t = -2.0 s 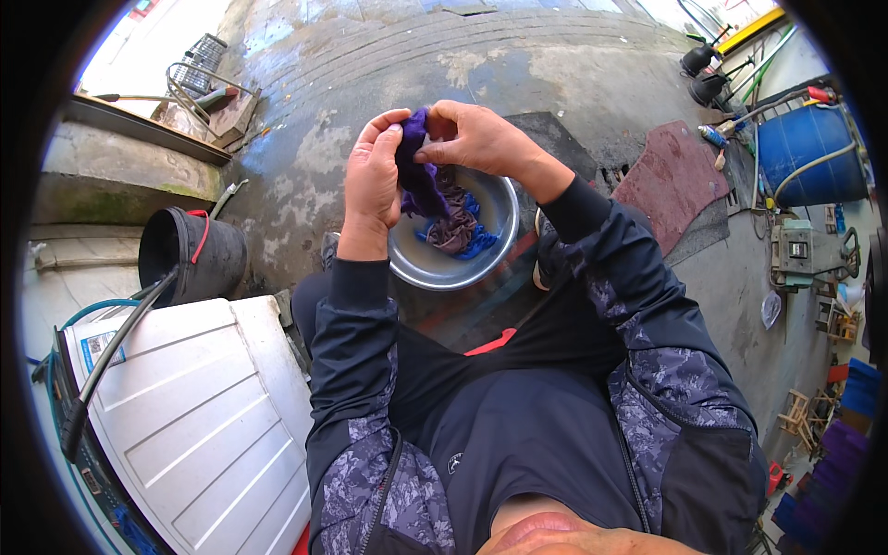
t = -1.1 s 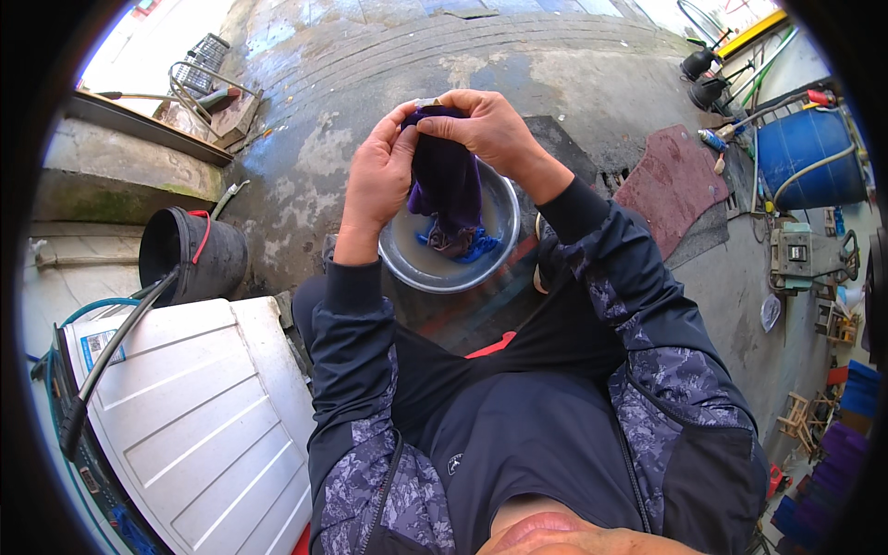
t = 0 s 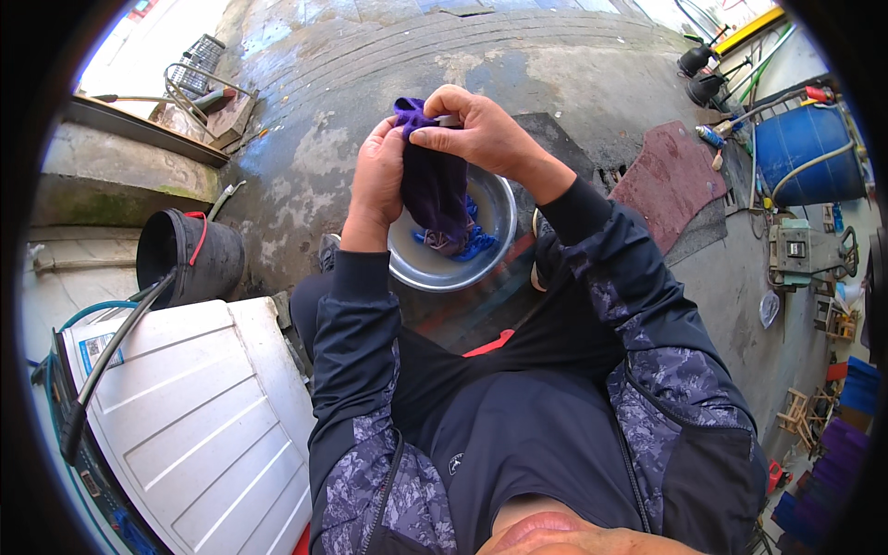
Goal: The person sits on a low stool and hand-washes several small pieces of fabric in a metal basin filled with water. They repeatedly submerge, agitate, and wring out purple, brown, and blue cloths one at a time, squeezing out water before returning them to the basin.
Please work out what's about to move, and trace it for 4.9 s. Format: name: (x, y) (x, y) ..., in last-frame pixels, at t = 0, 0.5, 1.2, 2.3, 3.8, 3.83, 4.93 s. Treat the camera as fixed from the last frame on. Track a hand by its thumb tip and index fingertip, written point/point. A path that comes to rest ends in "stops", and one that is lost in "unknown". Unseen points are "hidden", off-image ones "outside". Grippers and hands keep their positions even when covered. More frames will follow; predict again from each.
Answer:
purple cloth: (433, 169) (429, 175) (404, 173) (403, 160) (410, 165) (413, 168) (407, 187)
left hand: (401, 121)/(416, 115) (393, 119)/(416, 114) (374, 119)/(400, 138) (368, 134)/(389, 146) (371, 129)/(382, 121) (371, 129)/(381, 121) (379, 125)/(410, 123)
right hand: (412, 142)/(419, 123) (404, 138)/(407, 127) (379, 182)/(411, 176) (384, 164)/(410, 171) (434, 192)/(416, 155) (433, 183)/(418, 151) (386, 141)/(394, 140)

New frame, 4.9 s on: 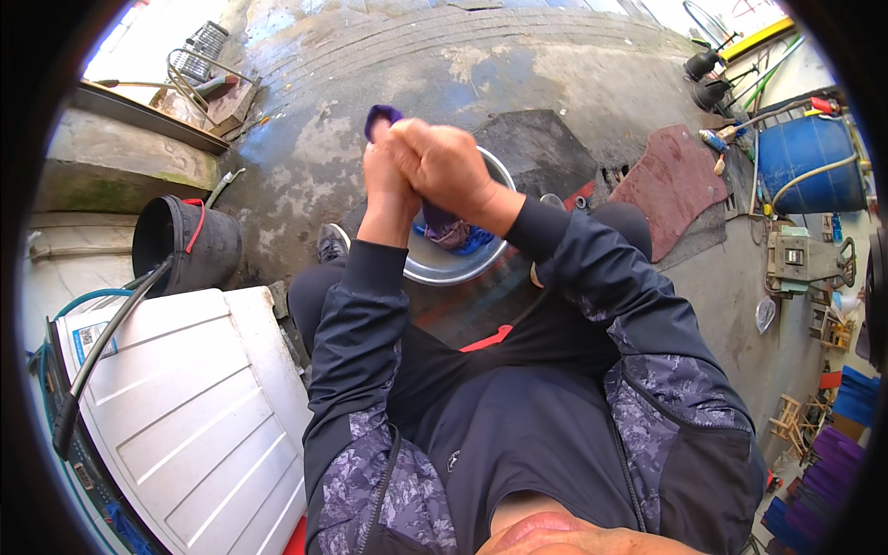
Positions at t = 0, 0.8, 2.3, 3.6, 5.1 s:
purple cloth: (413, 178) (418, 153) (404, 156) (424, 134) (427, 178)
left hand: (386, 113)/(418, 113) (361, 107)/(394, 103) (379, 118)/(417, 124) (371, 108)/(411, 105) (394, 127)/(422, 133)
right hand: (394, 129)/(402, 129) (417, 112)/(406, 125) (387, 177)/(400, 156) (437, 108)/(428, 111) (413, 127)/(415, 132)

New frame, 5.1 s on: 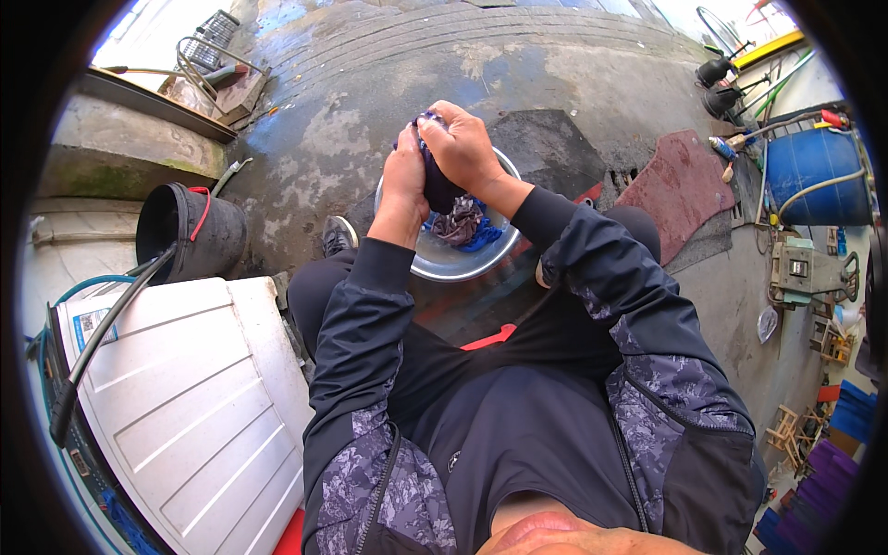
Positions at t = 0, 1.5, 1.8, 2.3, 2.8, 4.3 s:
purple cloth: (437, 173) (443, 141) (441, 142) (437, 148) (438, 165) (445, 256)
brown cloth: (457, 223) (457, 223) (457, 223) (457, 223) (457, 223) (435, 219)
left hand: (405, 121)/(433, 129) (424, 105)/(417, 101) (430, 110)/(415, 104) (411, 104)/(416, 113) (414, 126)/(412, 133) (432, 228)/(414, 225)
right hand: (424, 122)/(427, 127) (447, 90)/(418, 112) (442, 110)/(428, 114) (439, 118)/(427, 128) (436, 132)/(428, 145) (437, 225)/(450, 233)

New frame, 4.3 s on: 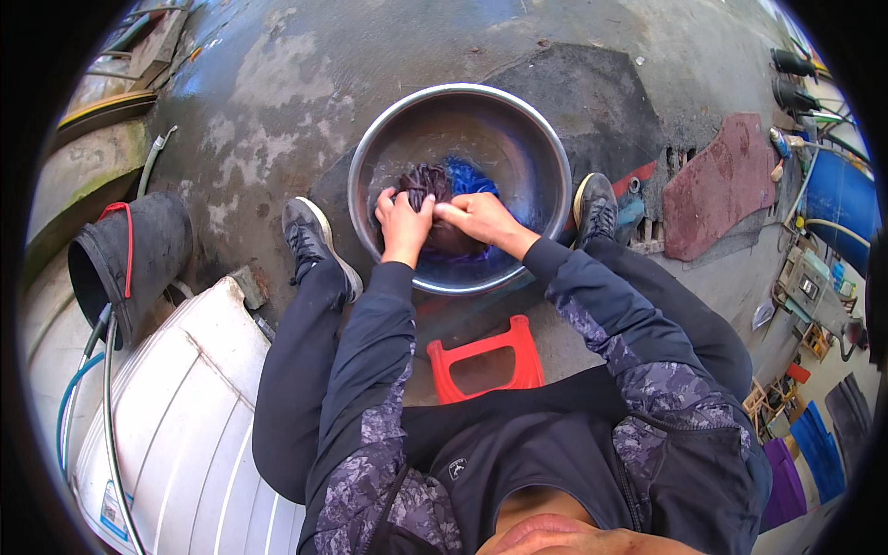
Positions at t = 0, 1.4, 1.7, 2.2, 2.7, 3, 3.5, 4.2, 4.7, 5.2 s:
purple cloth: (451, 258) (508, 223) (436, 210) (436, 210) (436, 210) (436, 210) (436, 210) (427, 224) (435, 238) (442, 236)
brown cloth: (437, 208) (434, 199) (438, 180) (426, 184) (429, 172) (437, 177) (443, 168) (440, 157) (437, 165) (436, 164)
blue cloth: (472, 183) (471, 225) (471, 227) (471, 181) (508, 176) (506, 154) (499, 185) (509, 161) (514, 168) (514, 168)
left hand: (429, 200)/(404, 192) (431, 202)/(413, 186) (433, 184)/(419, 167) (386, 155)/(400, 165) (435, 192)/(420, 164) (429, 164)/(406, 144) (397, 161)/(389, 153) (438, 180)/(424, 149) (460, 214)/(437, 177) (432, 177)/(422, 146)
right hand: (440, 215)/(457, 219) (450, 230)/(468, 226) (457, 193)/(472, 189) (467, 135)/(478, 136) (443, 196)/(439, 170) (440, 160)/(441, 149) (481, 142)/(490, 150) (458, 179)/(447, 159) (456, 179)/(452, 156) (443, 194)/(433, 165)

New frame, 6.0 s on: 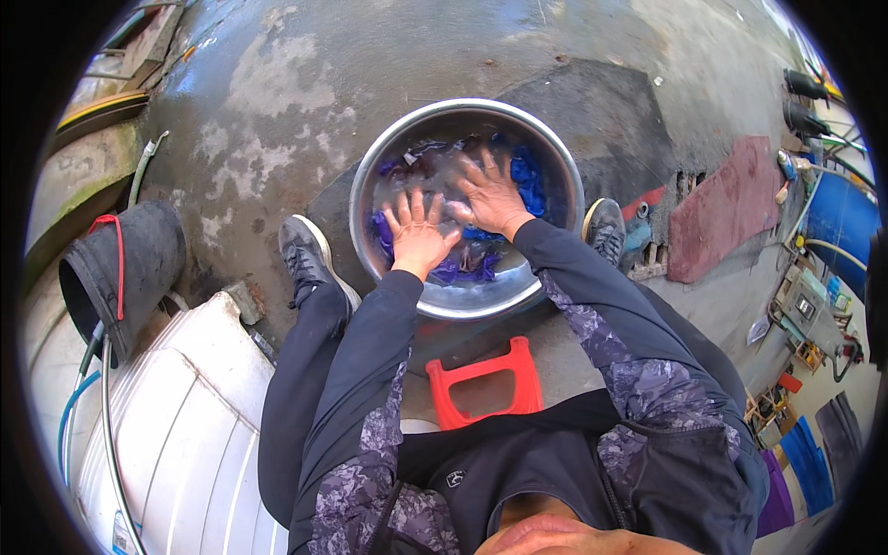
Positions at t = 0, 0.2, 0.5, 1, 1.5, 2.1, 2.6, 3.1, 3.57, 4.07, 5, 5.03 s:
brown cloth: (441, 180) (440, 177) (448, 176) (451, 171) (449, 166) (450, 168) (441, 196) (462, 231) (483, 300) (504, 290) (432, 316) (448, 307)
blue cloth: (523, 189) (522, 185) (517, 184) (516, 186) (522, 186) (522, 176) (508, 218) stops
left hand: (458, 233)/(436, 194) (459, 232)/(436, 194) (462, 241)/(440, 184) (466, 253)/(441, 185) (450, 225)/(441, 166) (439, 220)/(442, 175) (436, 222)/(430, 216) (464, 223)/(463, 209) (520, 305)/(516, 301) (499, 265)/(493, 269) (388, 238)/(469, 275) (384, 241)/(476, 284)
right hand: (455, 209)/(450, 174) (452, 206)/(449, 171) (470, 231)/(464, 183) (480, 241)/(466, 193) (465, 237)/(451, 178) (463, 228)/(458, 186) (476, 240)/(463, 209) (489, 242)/(487, 208) (481, 364)/(502, 261) (560, 295)/(534, 265) (458, 452)/(473, 408) (443, 466)/(462, 424)

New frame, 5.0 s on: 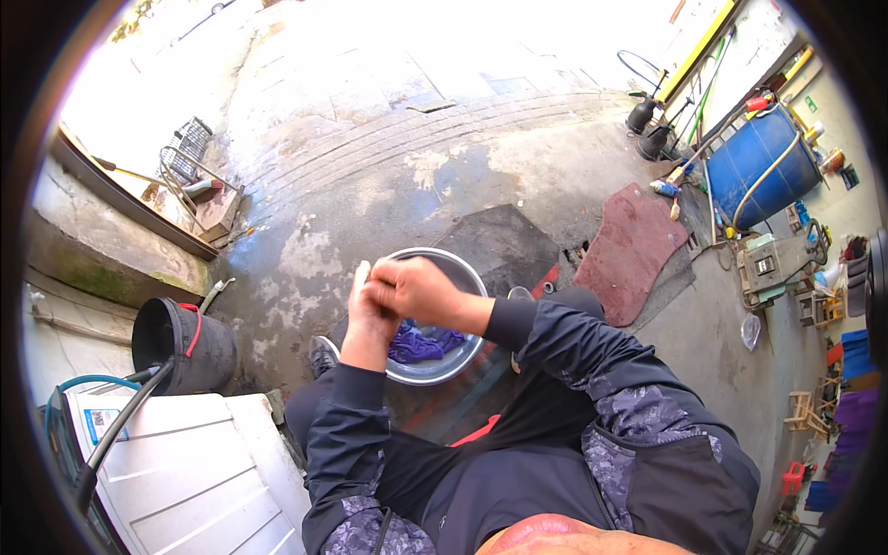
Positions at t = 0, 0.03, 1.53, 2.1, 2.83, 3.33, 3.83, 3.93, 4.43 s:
brown cloth: (379, 287) (383, 278) (402, 306) (412, 291) (407, 297) (410, 299) (401, 315) (402, 313) (409, 298)
left hand: (362, 259)/(388, 266) (361, 259)/(390, 266) (367, 268)/(389, 266) (395, 254)/(410, 264) (373, 243)/(393, 255) (353, 247)/(377, 258) (392, 260)/(411, 261) (393, 261)/(412, 262) (381, 262)/(397, 262)
right hand: (374, 277)/(382, 276) (370, 288)/(380, 285) (369, 272)/(389, 282) (389, 240)/(404, 259) (385, 246)/(383, 264) (381, 267)/(386, 265) (374, 299)/(394, 292) (375, 290)/(397, 285) (375, 261)/(396, 269)

